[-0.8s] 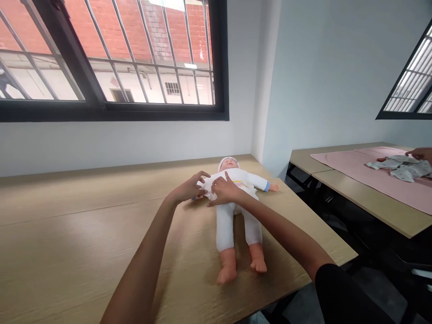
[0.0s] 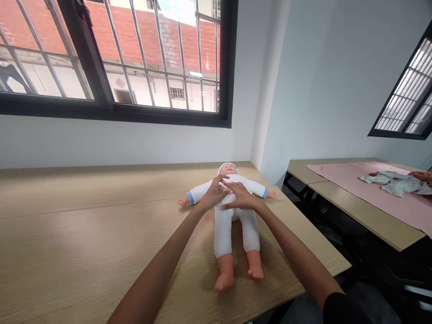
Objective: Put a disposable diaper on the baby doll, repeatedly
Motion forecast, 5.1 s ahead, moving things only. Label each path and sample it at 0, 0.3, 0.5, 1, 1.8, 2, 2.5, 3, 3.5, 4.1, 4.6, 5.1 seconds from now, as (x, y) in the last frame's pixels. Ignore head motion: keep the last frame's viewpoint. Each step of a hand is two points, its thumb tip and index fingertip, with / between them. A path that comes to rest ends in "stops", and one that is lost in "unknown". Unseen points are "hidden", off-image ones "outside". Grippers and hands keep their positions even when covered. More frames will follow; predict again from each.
left hand: (232, 191)/(230, 180) (233, 193)/(228, 179) (229, 195)/(227, 185) (232, 193)/(229, 189) (232, 192)/(227, 189) (228, 191)/(223, 189) (232, 191)/(229, 190) stops
right hand: (222, 209)/(221, 184) (224, 208)/(224, 183) (243, 186)/(241, 181) (257, 192)/(255, 196) (253, 194)/(252, 197) stops

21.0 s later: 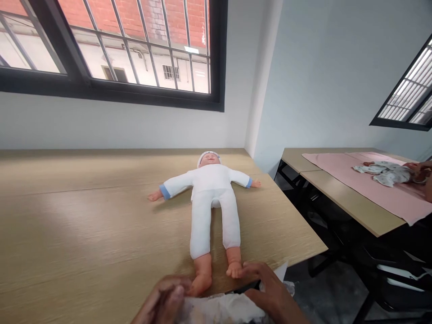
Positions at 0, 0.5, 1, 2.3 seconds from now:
white disposable diaper: (223, 310) (228, 308) (275, 273) (232, 227)
baby doll in white outfit: (213, 193) (213, 192) (212, 192) (210, 167)
right hand: (244, 301)/(233, 279) (231, 305)/(226, 268) (292, 249)/(284, 252) (233, 275)/(219, 252)

